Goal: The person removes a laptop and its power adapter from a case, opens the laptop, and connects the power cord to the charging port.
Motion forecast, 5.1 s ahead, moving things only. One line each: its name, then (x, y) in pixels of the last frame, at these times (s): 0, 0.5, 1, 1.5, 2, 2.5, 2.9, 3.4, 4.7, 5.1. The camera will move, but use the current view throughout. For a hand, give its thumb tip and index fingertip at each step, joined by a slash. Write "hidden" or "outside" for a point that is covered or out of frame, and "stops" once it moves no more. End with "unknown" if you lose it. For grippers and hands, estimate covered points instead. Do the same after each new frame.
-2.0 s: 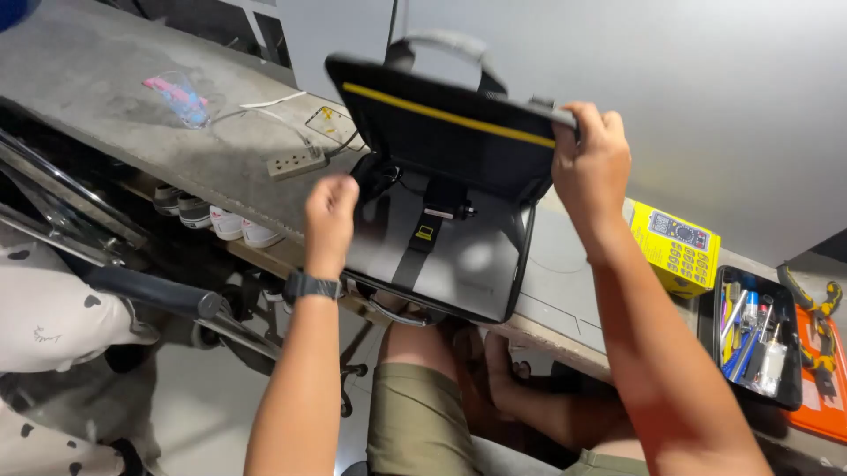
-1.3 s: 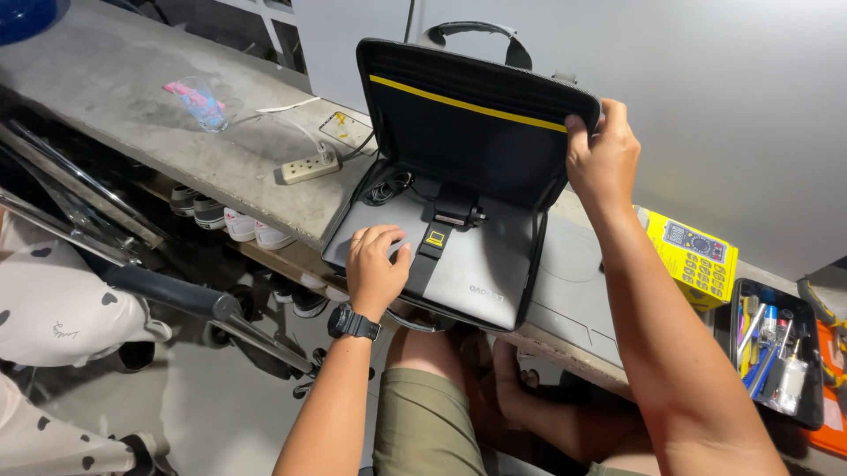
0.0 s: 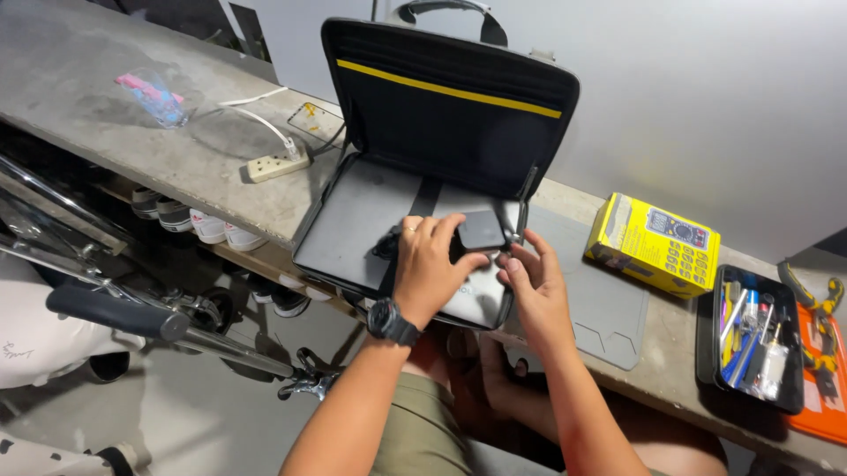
black power adapter with cord: (479, 231) (569, 291) (611, 293) (621, 305) (628, 317) (484, 329) (599, 267) (694, 223) (660, 229) (660, 229)
left hand: (485, 262)/(463, 218) (506, 312)/(487, 265) (543, 330)/(531, 285) (553, 341)/(556, 304) (576, 374)/(567, 330) (505, 418)/(500, 379) (598, 397)/(592, 386) (680, 430)/(686, 383) (412, 254)/(400, 237) (400, 236)/(401, 240)
right hand: (513, 260)/(529, 233) (594, 306)/(586, 281) (641, 309)/(636, 290) (658, 322)/(679, 300) (677, 318)/(682, 286) (516, 314)/(488, 291) (639, 265)/(629, 228) (726, 206)/(705, 201) (506, 284)/(498, 277) (436, 262)/(435, 245)

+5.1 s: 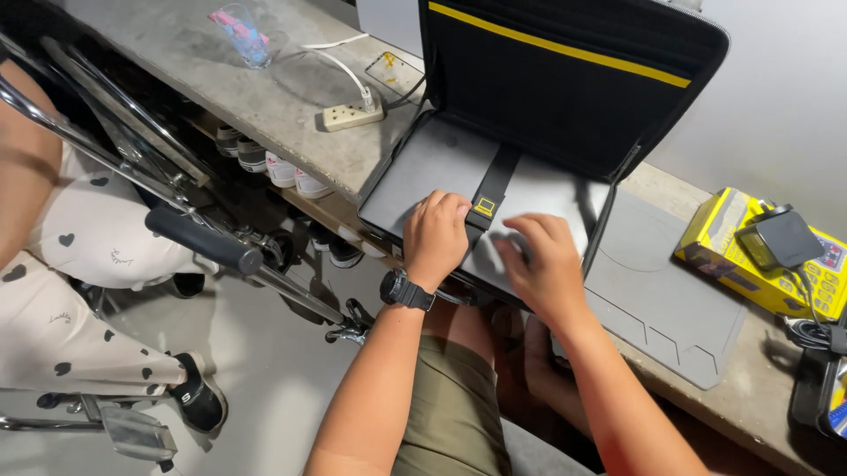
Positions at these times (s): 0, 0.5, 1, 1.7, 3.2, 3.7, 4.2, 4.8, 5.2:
black ribbed laptop case: (519, 143) (519, 143) (519, 143) (519, 143) (483, 198) (490, 185) (480, 215) (527, 245) (527, 245)
silver Lenovo laptop: (487, 208) (487, 208) (487, 208) (487, 208) hidden (462, 139) (472, 183) outside (663, 340)
left hand: (466, 206)/(466, 210) (462, 208)/(467, 209) (458, 203)/(470, 194) (495, 333)/(501, 316) (424, 258)/(407, 244) (424, 257)/(406, 244) (427, 258)/(407, 243) (439, 330)/(430, 313) (592, 436)/(574, 312)
right hand: (501, 239)/(504, 221) (493, 228)/(488, 214) (527, 158)/(522, 156) (569, 151)/(564, 140) (497, 280)/(456, 261) (551, 193)/(525, 132) (561, 242)/(578, 210) outside outside/(822, 432)

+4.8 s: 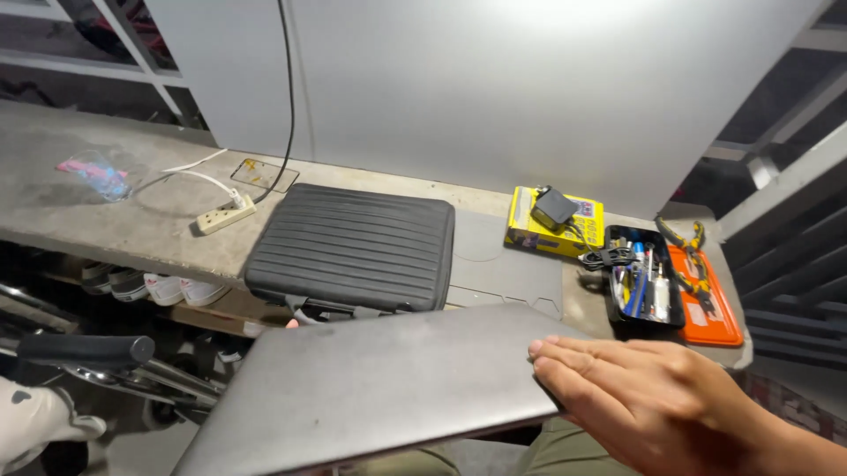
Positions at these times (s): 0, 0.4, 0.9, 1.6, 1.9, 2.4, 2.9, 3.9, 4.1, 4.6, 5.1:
black ribbed laptop case: (355, 249) (355, 249) (355, 249) (348, 241) (341, 244) (336, 253) (319, 271) (298, 270) stops
silver Lenovo laptop: (390, 383) (452, 273) (434, 283) (507, 314) (504, 316) (500, 302) (494, 296) (457, 291) (465, 295) (451, 291) (462, 281)
left hand: (345, 361)/(335, 352) (443, 359)/(421, 291) (410, 327)/(404, 328) (334, 309)/(315, 318) (333, 293)/(332, 304) (345, 290)/(341, 291) (322, 307)/(310, 298) (424, 308)/(435, 303) (447, 307)/(441, 296) (432, 308)/(424, 294) (437, 272)/(430, 268)
right hand: (575, 391)/(543, 367) (567, 298)/(547, 290) (549, 321)/(570, 279) (586, 334)/(572, 323) (579, 332)/(567, 319) (579, 324)/(562, 313) (574, 316)/(557, 305) (537, 314)/(524, 313) (551, 312)/(538, 309) (705, 292)/(703, 281) (693, 297)/(698, 284)

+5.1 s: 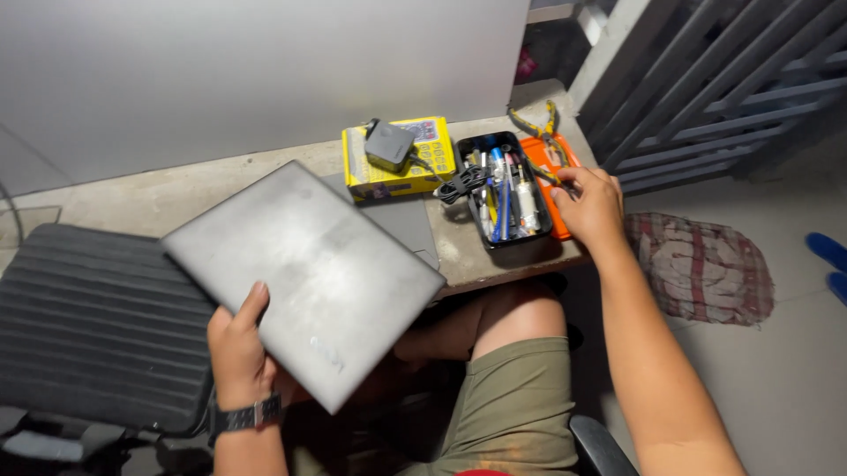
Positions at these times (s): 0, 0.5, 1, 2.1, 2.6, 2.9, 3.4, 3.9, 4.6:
black tool tray with tools: (503, 190) (503, 190) (503, 190) (503, 190) (494, 193) (504, 186) (552, 182) (561, 151) (562, 144)
orange toolbox lid: (553, 182) (553, 182) (553, 182) (553, 182) (553, 182) (553, 182) (553, 182) (533, 155) (510, 130)
yellow and black pliers: (552, 172) (556, 172) (541, 113) (508, 177) (561, 145) stops
yellow and black cutting pliers: (536, 124) (536, 124) (532, 103) (510, 173) (577, 136) stops
left hand: (262, 286)/(260, 278) (257, 300)/(243, 336) unknown
right hand: (555, 190)/(557, 175) (557, 187)/(561, 172) (536, 122)/(539, 114) (498, 194)/(507, 172) (545, 199)/(546, 191) (552, 192)/(547, 190) (589, 199)/(613, 176) (529, 201)/(589, 159) (435, 197)/(395, 130)

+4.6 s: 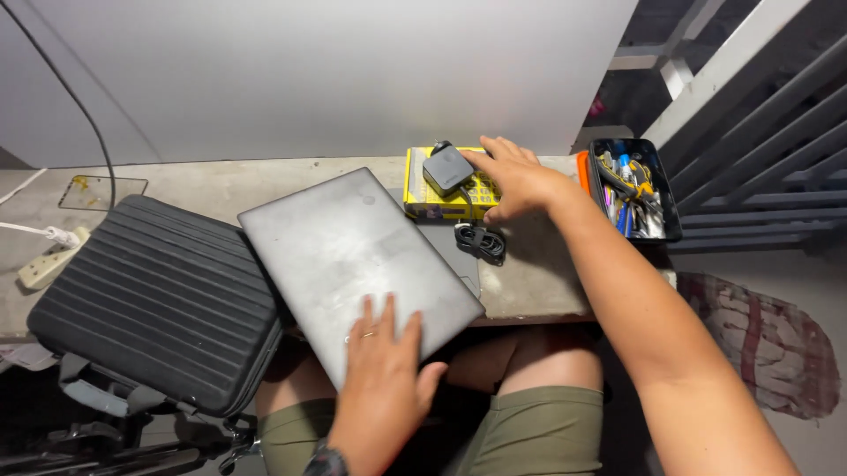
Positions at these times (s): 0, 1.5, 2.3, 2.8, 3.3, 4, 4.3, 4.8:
black ribbed laptop case: (156, 304) (151, 312) (207, 293) (151, 328) (157, 286) (217, 300) (317, 296) (483, 267)
yellow multimeter box: (453, 184) (570, 224) stops
left hand: (442, 367)/(420, 314) (203, 404)/(162, 418) (171, 396)/(145, 388) (130, 427)/(34, 452) (164, 410)/(76, 428) (220, 456)/outside (365, 452)/(379, 449) (426, 468)/(421, 408)
right hand: (490, 223)/(462, 153) (393, 371)/(379, 308) (459, 336)/(402, 297) (454, 340)/(399, 300) (438, 345)/(387, 297) (356, 342)/(348, 299) (412, 351)/(386, 285) (552, 318)/(563, 292)

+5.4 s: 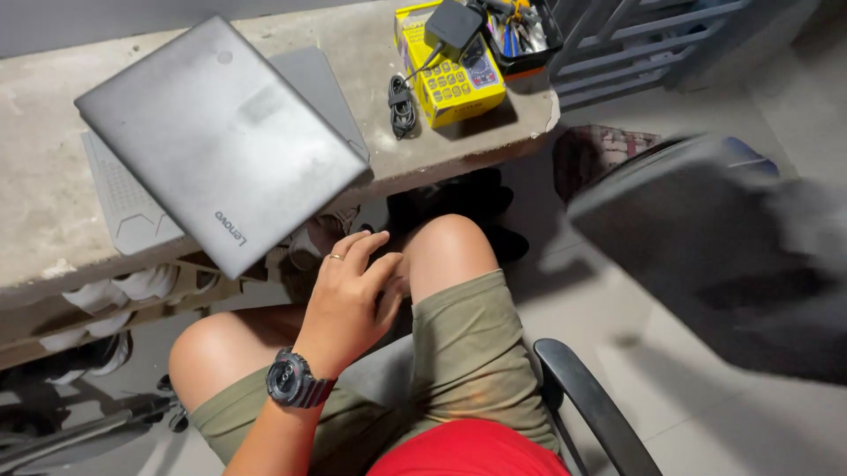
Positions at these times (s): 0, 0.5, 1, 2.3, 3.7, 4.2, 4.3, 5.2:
black ribbed laptop case: (728, 258) (467, 226) (447, 214) hidden hidden hidden hidden hidden
silver Lenovo laptop: (222, 143) (222, 143) (222, 143) (196, 133) (223, 152) (214, 152) (212, 148) (208, 140)
left hand: (397, 279)/(397, 256) (394, 306)/(391, 284) (381, 297)/(378, 278) (282, 243)/(243, 182) (275, 59)/(241, 35) (142, 118)/(92, 97) (156, 159)/(95, 142) (232, 267)/(168, 237)
right hand: (751, 310)/(748, 254) (493, 238)/(471, 212) (425, 172)/(431, 171) (313, 149)/(304, 122) (321, 143)/(309, 121) (321, 146)/(311, 125) (320, 146)/(311, 126) (346, 168)/(337, 144)

